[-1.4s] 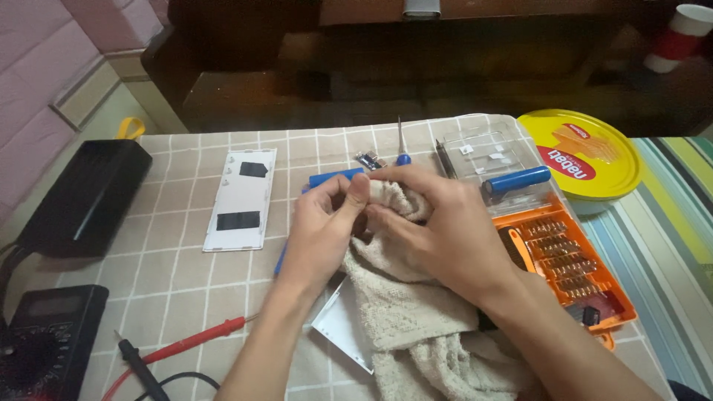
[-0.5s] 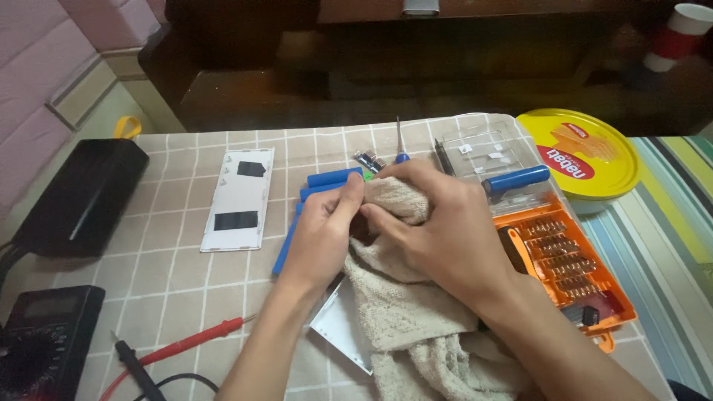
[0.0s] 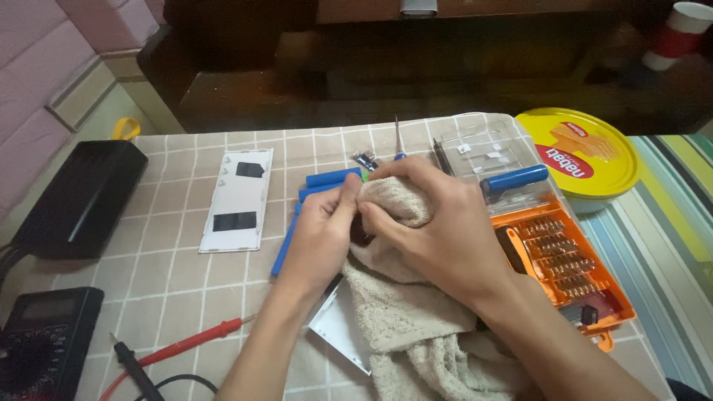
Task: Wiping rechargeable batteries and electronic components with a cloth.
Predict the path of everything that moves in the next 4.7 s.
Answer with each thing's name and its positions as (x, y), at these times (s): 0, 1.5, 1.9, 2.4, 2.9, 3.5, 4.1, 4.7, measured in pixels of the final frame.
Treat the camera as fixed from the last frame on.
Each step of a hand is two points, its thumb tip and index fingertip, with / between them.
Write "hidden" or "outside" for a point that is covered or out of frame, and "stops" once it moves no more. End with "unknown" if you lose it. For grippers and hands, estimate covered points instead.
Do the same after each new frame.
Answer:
blue cylindrical battery: hidden hidden hidden hidden hidden hidden (370, 201) (345, 197)
left hand: (354, 177)/(376, 224) (372, 187)/(386, 214) (382, 198)/(383, 195) (372, 193)/(386, 207) (369, 189)/(387, 201) (380, 198)/(384, 194) (367, 186)/(384, 208) (333, 165)/(359, 222)
right hand: (367, 213)/(372, 177) (375, 223)/(391, 194) (373, 225)/(377, 184) (377, 229)/(389, 197) (371, 221)/(382, 197) (373, 226)/(372, 182) (382, 206)/(386, 186) (361, 216)/(360, 182)

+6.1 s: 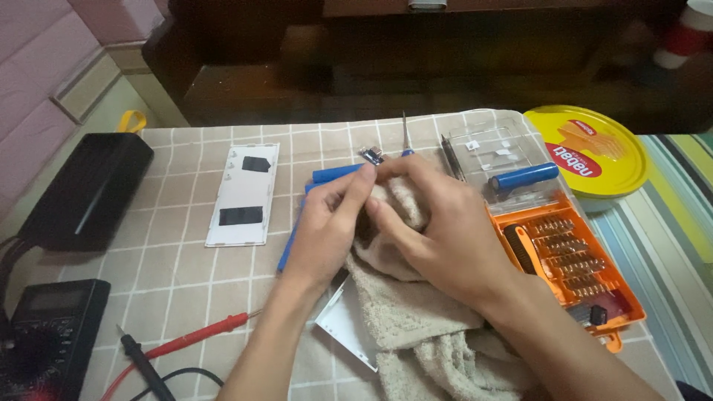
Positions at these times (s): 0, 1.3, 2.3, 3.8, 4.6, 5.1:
left hand: (368, 175)/(376, 220) (341, 163)/(374, 180) (335, 164)/(375, 212) (347, 166)/(365, 218) (353, 169)/(388, 201) (363, 180)/(380, 171)

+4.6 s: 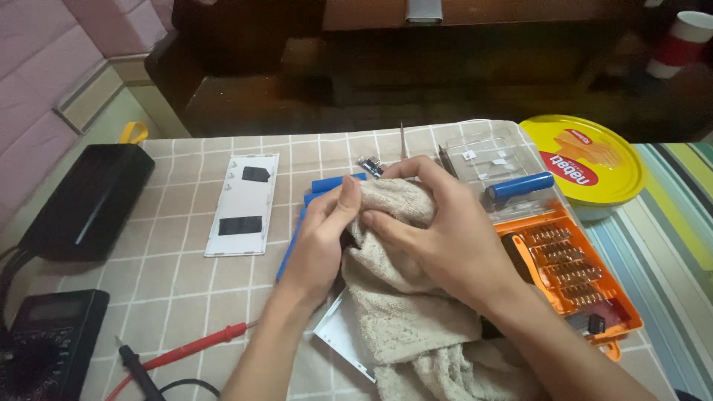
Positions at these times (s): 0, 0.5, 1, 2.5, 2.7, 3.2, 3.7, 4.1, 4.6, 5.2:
left hand: (351, 180)/(386, 211) (362, 190)/(378, 181) (369, 193)/(384, 219) (373, 193)/(378, 208) (373, 192)/(374, 217) (377, 194)/(388, 180) (369, 190)/(375, 211) (372, 201)/(381, 174) (371, 188)/(385, 194) (377, 194)/(390, 210)
right hand: (369, 225)/(383, 186) (369, 220)/(382, 180) (386, 233)/(385, 192) (378, 220)/(384, 180) (378, 223)/(384, 180) (379, 221)/(387, 184) (376, 219)/(386, 184) (378, 218)/(383, 184) (372, 223)/(385, 179) (393, 223)/(394, 186)

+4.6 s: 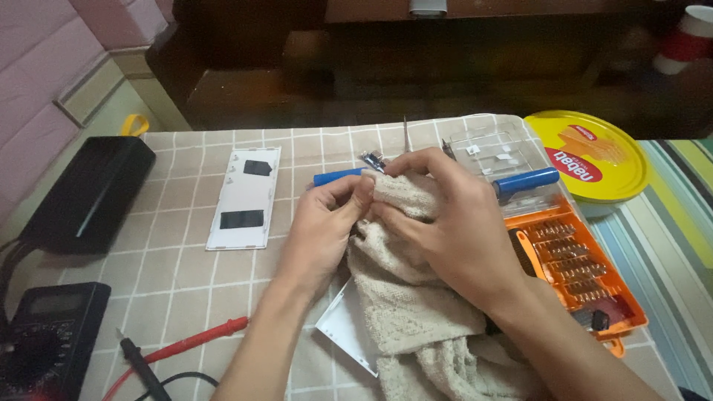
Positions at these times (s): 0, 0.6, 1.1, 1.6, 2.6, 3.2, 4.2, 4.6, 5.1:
left hand: (374, 181)/(388, 188) (381, 188)/(393, 205) (376, 182)/(388, 192) (369, 180)/(385, 205) (367, 188)/(378, 217) (367, 187)/(386, 175) (379, 182)/(391, 197) (380, 185)/(399, 198) (375, 183)/(397, 186)
right hand: (376, 217)/(389, 172) (397, 217)/(398, 180) (386, 220)/(389, 175) (385, 218)/(389, 178) (377, 228)/(388, 190) (371, 211)/(386, 187) (382, 212)/(393, 178) (393, 213)/(406, 191) (387, 207)/(388, 179)

